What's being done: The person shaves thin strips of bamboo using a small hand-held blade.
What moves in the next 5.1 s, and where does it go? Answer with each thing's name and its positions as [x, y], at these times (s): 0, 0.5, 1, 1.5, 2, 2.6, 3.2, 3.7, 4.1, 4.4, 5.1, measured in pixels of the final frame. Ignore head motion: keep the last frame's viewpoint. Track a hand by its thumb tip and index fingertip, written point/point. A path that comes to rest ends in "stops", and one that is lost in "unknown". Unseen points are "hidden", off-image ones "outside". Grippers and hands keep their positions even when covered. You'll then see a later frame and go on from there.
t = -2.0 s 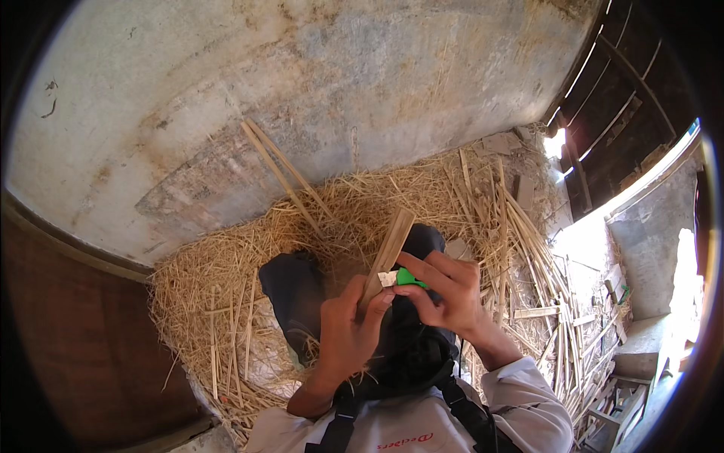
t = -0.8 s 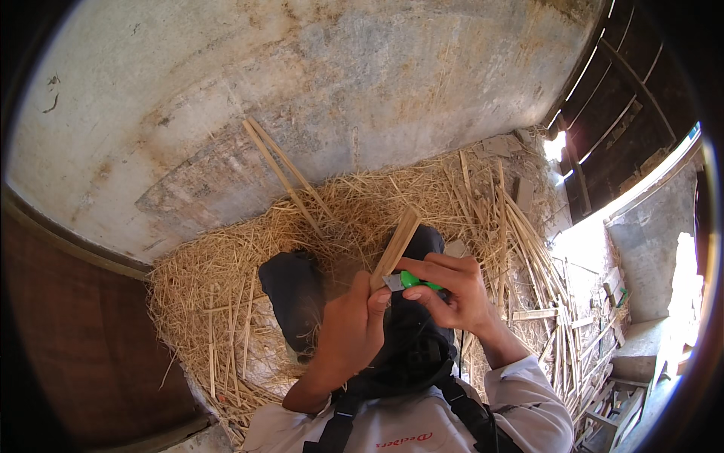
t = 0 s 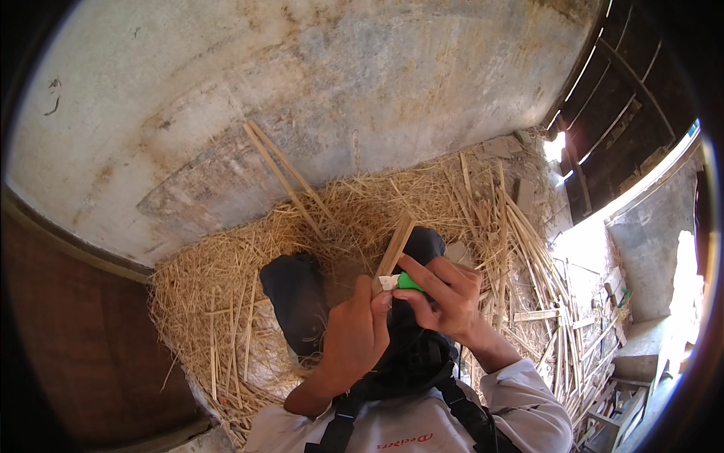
bamboo strip with frayed shavings: [391, 256] [392, 257] [389, 256] [387, 250] [393, 255] [400, 260] [295, 209] [305, 180] [346, 173] [426, 167] [434, 152]
green utility knife: [407, 281] [408, 281] [407, 276] [400, 276] [402, 275] [452, 259] [448, 274] [437, 289] [447, 282] [456, 245] [443, 251]
left hand: [382, 292]/[377, 292] [387, 292]/[375, 299] [380, 289]/[370, 291] [377, 288]/[369, 288] [381, 285]/[388, 290] [383, 281]/[390, 281] [376, 256]/[370, 241] [371, 269]/[348, 228] [391, 300]/[379, 239] [408, 311]/[416, 260] [419, 296]/[395, 258]
right hand: [398, 289]/[399, 254] [403, 294]/[392, 265] [401, 291]/[396, 258] [393, 287]/[393, 250] [402, 281]/[392, 271] [420, 258]/[428, 230] [422, 277]/[434, 277] [407, 282]/[417, 283] [427, 299]/[411, 276] [421, 240]/[418, 208] [445, 260]/[426, 249]

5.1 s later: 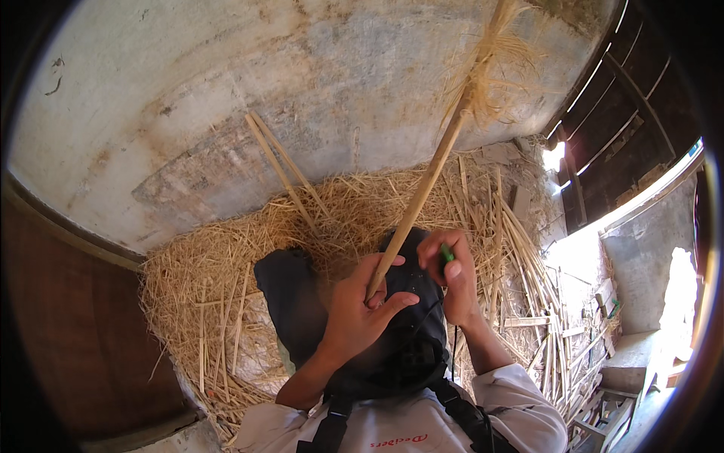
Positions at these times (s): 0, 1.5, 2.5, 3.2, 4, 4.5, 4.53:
bamboo strip with frayed shavings: [441, 155] [458, 156] [446, 147] [477, 156] [481, 159] [471, 154] [471, 154]
green utility knife: [447, 254] [407, 293] [403, 295] [414, 296] stops
left hand: [420, 298]/[398, 259] [417, 298]/[393, 265] [410, 295]/[390, 266] [413, 308]/[388, 269] [423, 315]/[390, 267] [415, 306]/[389, 270] [416, 306]/[390, 270]
right hand: [449, 263]/[429, 251] [406, 300]/[400, 275] [402, 298]/[399, 275] [404, 305]/[398, 274] [405, 308]/[399, 278] [406, 302]/[406, 271] [406, 302]/[406, 271]

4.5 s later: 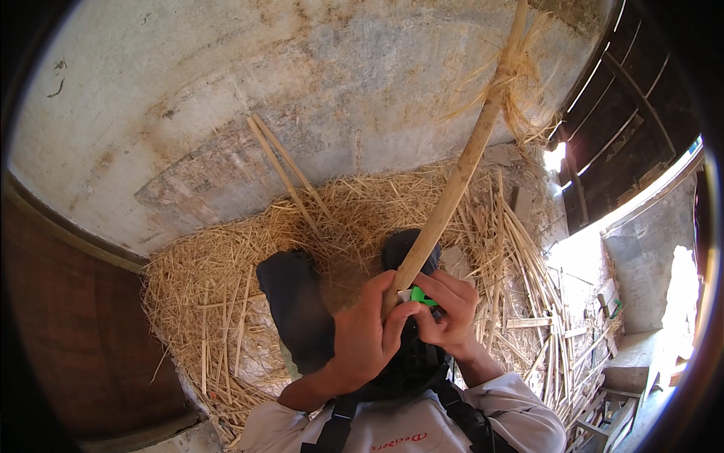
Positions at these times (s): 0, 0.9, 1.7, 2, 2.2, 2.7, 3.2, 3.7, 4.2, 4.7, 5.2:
bamboo strip with frayed shavings: [472, 155] [447, 154] [452, 155] [469, 157] [454, 156] [443, 150] [466, 159] [445, 163] [462, 163] [435, 160] [486, 161]
left hand: [418, 306]/[392, 271] [417, 303]/[387, 266] [396, 294]/[389, 265] [416, 302]/[392, 263] [416, 302]/[390, 264] [409, 297]/[390, 262] [397, 299]/[393, 272] [406, 302]/[380, 267] [414, 309]/[391, 265] [412, 303]/[385, 263] [394, 304]/[410, 272]
right hand: [408, 302]/[408, 271] [405, 303]/[399, 272] [403, 299]/[398, 276] [409, 304]/[401, 279] [407, 304]/[399, 276] [403, 298]/[403, 269] [412, 294]/[396, 279] [419, 309]/[408, 285] [403, 308]/[403, 289] [398, 300]/[400, 279] [422, 298]/[398, 285]

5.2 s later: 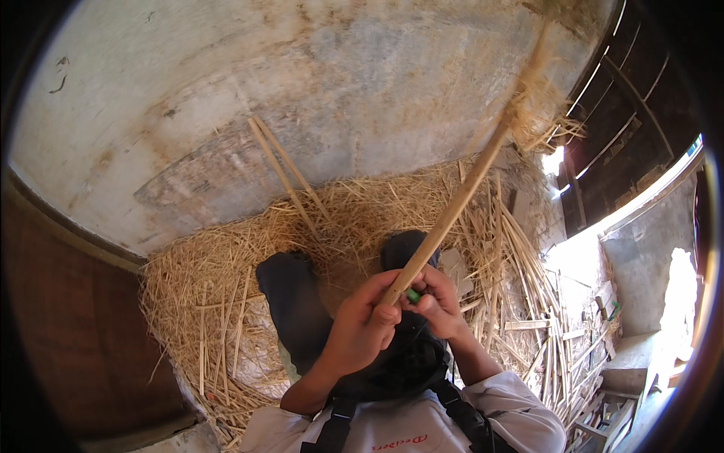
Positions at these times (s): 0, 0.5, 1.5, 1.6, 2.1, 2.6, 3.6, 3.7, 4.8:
bamboo strip with frayed shavings: [484, 162] [410, 144] [380, 273] [388, 260] [393, 269] [395, 266] stops
green utility knife: [413, 296] [440, 253] [420, 287] [473, 282] [470, 244] [433, 288] [417, 274] [418, 275] [421, 280]
left hand: [394, 302]/[409, 272] [391, 277]/[397, 250] [374, 288]/[368, 265] [377, 283]/[373, 266] [395, 286]/[386, 251] [389, 290]/[381, 254] [386, 289]/[376, 262] [386, 290]/[377, 263] [385, 296]/[384, 269]
right hand: [422, 297]/[397, 285] [402, 260]/[406, 226] [417, 275]/[407, 267] [431, 264]/[439, 239] [434, 242]/[424, 229] [416, 305]/[417, 273] [394, 285]/[404, 257] [393, 287]/[403, 258] [396, 296]/[402, 256]

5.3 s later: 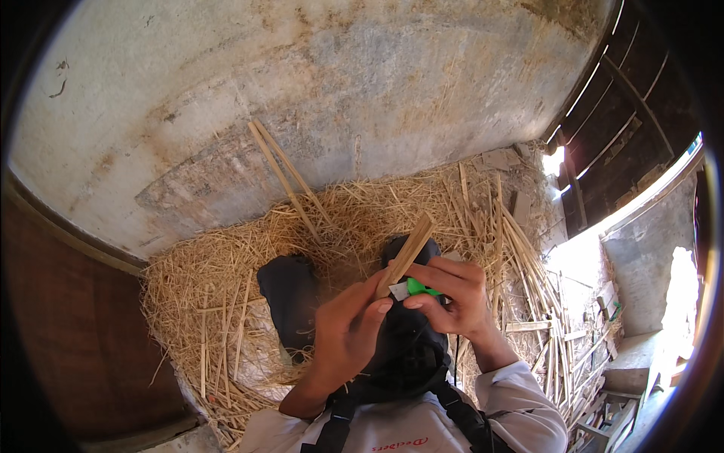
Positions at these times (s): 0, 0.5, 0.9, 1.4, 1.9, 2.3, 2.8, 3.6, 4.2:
green utility knife: [417, 288] [417, 288] [414, 289] [424, 290] stops
right hand: [402, 302]/[401, 263] [401, 299]/[404, 263] [395, 304]/[398, 267] [416, 302]/[413, 276] [422, 307]/[415, 281] [416, 307]/[414, 278] [414, 300]/[414, 270] [412, 307]/[414, 285] [415, 304]/[416, 281]

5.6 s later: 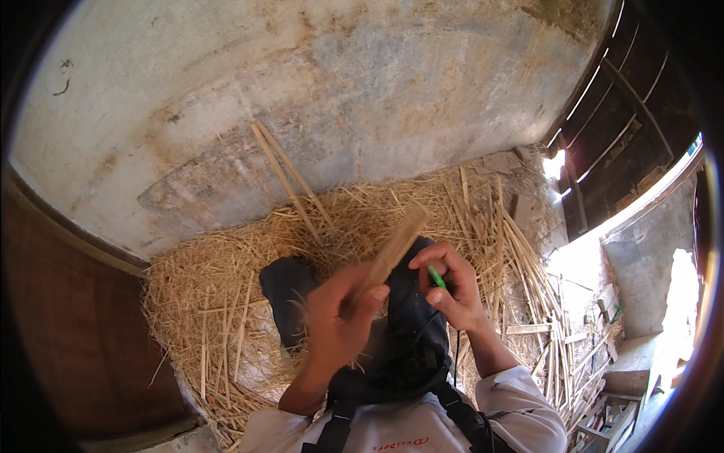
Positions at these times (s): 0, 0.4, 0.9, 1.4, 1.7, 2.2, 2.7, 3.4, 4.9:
bamboo strip with frayed shavings: [381, 266] [170, 271] [348, 253] [442, 194] [457, 187] [414, 151] [444, 156] [473, 164] [419, 159]
green utility knife: [437, 277] [419, 268] [419, 244] [495, 193] [500, 189] [427, 272] [404, 292] [400, 297] [422, 284]
left hand: [380, 286]/[374, 266] [132, 292]/[121, 262] [341, 291]/[325, 275] [344, 271]/[356, 246] [388, 294]/[382, 256] [422, 309]/[389, 254] [421, 324]/[383, 255] [419, 306]/[382, 266] [381, 292]/[376, 254]
right hand: [420, 288]/[414, 262] [395, 275]/[391, 256] [413, 216]/[409, 200] [470, 180]/[489, 160] [471, 176]/[495, 144] [413, 285]/[422, 250] [393, 307]/[392, 285] [394, 305]/[389, 283] [423, 294]/[408, 276]

